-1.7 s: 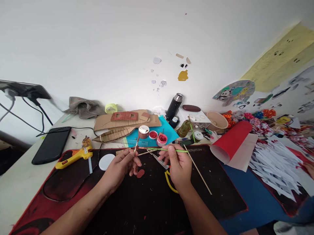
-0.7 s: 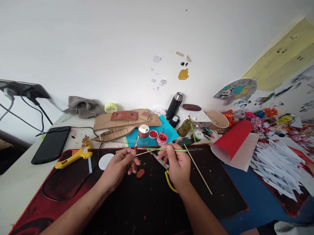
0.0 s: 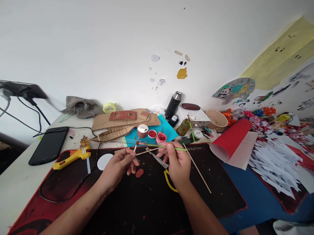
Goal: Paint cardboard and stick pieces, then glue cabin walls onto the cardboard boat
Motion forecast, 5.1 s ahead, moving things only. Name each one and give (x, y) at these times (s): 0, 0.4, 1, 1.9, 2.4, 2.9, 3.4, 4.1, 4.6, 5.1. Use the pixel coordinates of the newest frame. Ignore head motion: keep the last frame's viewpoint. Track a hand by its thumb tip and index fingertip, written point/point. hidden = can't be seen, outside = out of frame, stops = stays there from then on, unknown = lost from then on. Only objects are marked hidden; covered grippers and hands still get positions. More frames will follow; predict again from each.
green paintbrush: (163, 146) (163, 147) (163, 146) (162, 147) (162, 147) (161, 149) (160, 149) (161, 150) (161, 148) (171, 146)
left hand: (139, 151)/(135, 155) (139, 151)/(135, 155) (138, 150)/(135, 156) (138, 150)/(137, 155) (137, 150)/(136, 155) (138, 150)/(134, 158) (139, 151)/(133, 160) (142, 154)/(133, 160) (143, 155)/(134, 162) (139, 151)/(133, 158)

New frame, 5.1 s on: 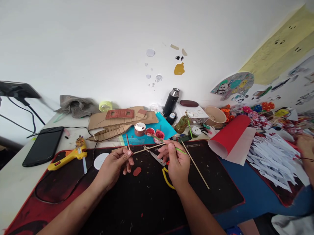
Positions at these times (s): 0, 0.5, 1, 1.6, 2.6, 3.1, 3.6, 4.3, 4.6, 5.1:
green paintbrush: (168, 144) (151, 145) (146, 147) (142, 146) (140, 145) (142, 146) (148, 145) (146, 148) stops
short wooden stick: (128, 143) (126, 144) (130, 146) (130, 148) (126, 152) (127, 151) (134, 152) (132, 155) stops
left hand: (135, 149)/(130, 157) (134, 152)/(129, 158) (136, 155)/(131, 160) (136, 156)/(129, 163) (136, 157)/(131, 164) (138, 158)/(132, 162) (129, 151)/(128, 148) (132, 155)/(128, 153) stops
right hand: (171, 142)/(162, 142) (148, 152)/(144, 150) (140, 153)/(137, 152) (135, 156)/(135, 154) (132, 157)/(137, 155) (133, 155)/(139, 155) (141, 154)/(144, 155) (139, 157)/(141, 158) stops

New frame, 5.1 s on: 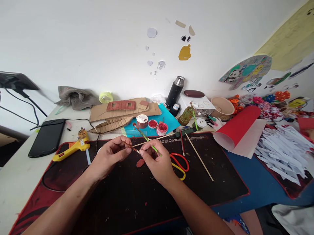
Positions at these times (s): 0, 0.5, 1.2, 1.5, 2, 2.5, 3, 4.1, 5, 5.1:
green paintbrush: (148, 140) (151, 138) (159, 144) (158, 144) (160, 143) (159, 144) (157, 148) (153, 152) (158, 148) (158, 150)
short wooden stick: (133, 148) (132, 147) (126, 138) (125, 139) (126, 140) (122, 137) (123, 139) stops
left hand: (134, 148)/(130, 146) (129, 145)/(126, 144) (127, 139)/(122, 138) (126, 138)/(121, 138) (126, 140)/(122, 139) (123, 137)/(119, 137) (125, 136)/(120, 137) (125, 136)/(119, 141) (127, 138)/(122, 140) (126, 137)/(122, 141)
right hand: (141, 151)/(143, 152) (147, 146)/(144, 145) (172, 142)/(157, 148) (171, 140)/(157, 152) (172, 139)/(158, 147) (171, 143)/(157, 149) (167, 145)/(154, 153) (160, 150)/(148, 157) (168, 146)/(156, 153) (170, 145)/(157, 155)

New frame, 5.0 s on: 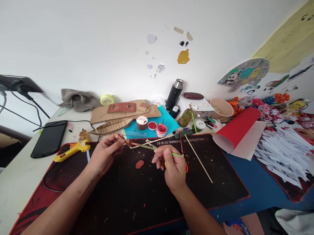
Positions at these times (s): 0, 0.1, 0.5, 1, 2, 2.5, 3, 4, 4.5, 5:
green paintbrush: (157, 149) (157, 151) (156, 148) (155, 148) (165, 144) (163, 142) (163, 142) (162, 143) (158, 143) (154, 145)
short wooden stick: (126, 142) (125, 142) (129, 145) (132, 148) (102, 106) (110, 114) (106, 115) stops
left hand: (126, 139)/(122, 141) (126, 139)/(122, 142) (131, 142)/(126, 144) (135, 145)/(130, 145) (102, 112)/(99, 110) (109, 117)/(108, 116) (102, 107)/(97, 116) (126, 159)/(129, 163) (125, 163)/(128, 169) (100, 124)/(98, 122)
right hand: (167, 147)/(155, 154) (168, 146)/(156, 156) (167, 146)/(154, 152) (166, 147)/(152, 153) (178, 142)/(164, 149) (175, 140)/(162, 147) (175, 139)/(163, 148) (176, 142)/(164, 142) (170, 142)/(161, 145) (165, 144)/(156, 148)

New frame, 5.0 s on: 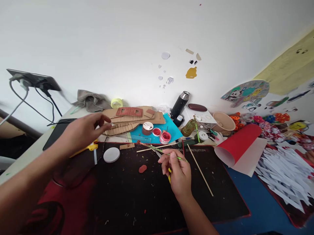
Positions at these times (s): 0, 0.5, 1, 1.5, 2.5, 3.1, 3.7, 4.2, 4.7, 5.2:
short wooden stick: (115, 117) (113, 118) (113, 118) (113, 128) (139, 140) (138, 140) (139, 140) (133, 144) stops
left hand: (111, 125)/(108, 124) (109, 120)/(107, 119) (110, 120)/(107, 121) (113, 128)/(111, 129) (128, 143)/(126, 145) stops
right hand: (172, 150)/(162, 153) (169, 149)/(160, 152) (165, 148)/(156, 152) (168, 145)/(158, 148) (167, 158)/(157, 158) (173, 156)/(162, 156) stops

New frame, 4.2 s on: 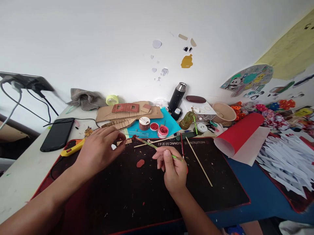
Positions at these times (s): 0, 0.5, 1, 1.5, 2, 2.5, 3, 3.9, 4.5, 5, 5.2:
green paintbrush: (157, 148) (158, 147) (156, 148) (156, 148) (158, 149) (158, 150) (158, 147) (156, 145) (157, 145) (179, 130) (199, 128)
short wooden stick: (127, 140) (126, 140) (125, 139) (123, 138) (124, 136) (129, 134) (125, 130) (111, 115) (114, 114) stops
left hand: (124, 139)/(122, 142) (123, 140)/(123, 141) (123, 138)/(122, 141) (123, 136)/(121, 139) (122, 135)/(119, 139) (119, 133)/(115, 137) (114, 130)/(111, 131) (107, 114)/(103, 117) (101, 110)/(98, 112) (113, 145)/(115, 142) (120, 154)/(122, 152)
right hand: (166, 150)/(155, 151) (168, 148)/(157, 150) (166, 149)/(155, 151) (166, 148)/(155, 150) (166, 150)/(155, 152) (166, 151)/(155, 153) (168, 148)/(158, 150) (164, 144)/(155, 148) (165, 143)/(156, 147) (186, 132)/(175, 132) (193, 125)/(185, 122)

